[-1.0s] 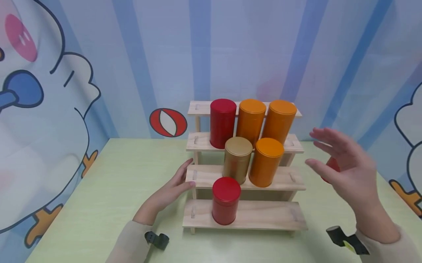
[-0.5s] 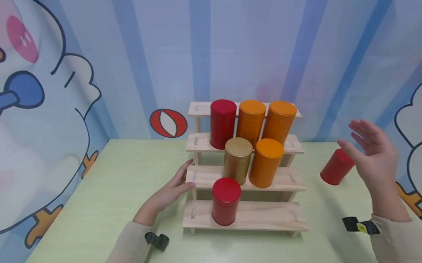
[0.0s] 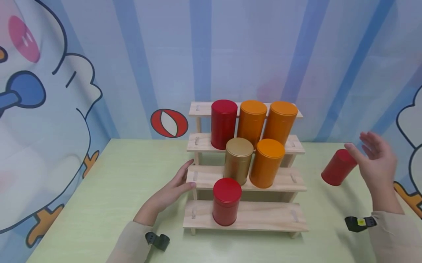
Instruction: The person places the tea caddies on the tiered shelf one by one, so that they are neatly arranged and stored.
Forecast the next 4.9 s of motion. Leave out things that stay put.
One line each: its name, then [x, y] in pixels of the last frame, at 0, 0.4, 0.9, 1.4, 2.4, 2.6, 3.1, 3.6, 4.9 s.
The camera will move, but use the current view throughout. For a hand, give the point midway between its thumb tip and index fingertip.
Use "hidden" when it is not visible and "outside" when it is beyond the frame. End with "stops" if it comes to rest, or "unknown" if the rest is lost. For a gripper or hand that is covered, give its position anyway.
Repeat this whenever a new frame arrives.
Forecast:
red cylindrical tea caddy: [339, 167] [339, 167] [340, 167] [340, 167] [354, 159] [353, 158] [351, 166] [342, 178] [274, 196]
right hand: [347, 137] [344, 145] [339, 149] [335, 153] [346, 146] [347, 145] [345, 150] [337, 158] [267, 178]

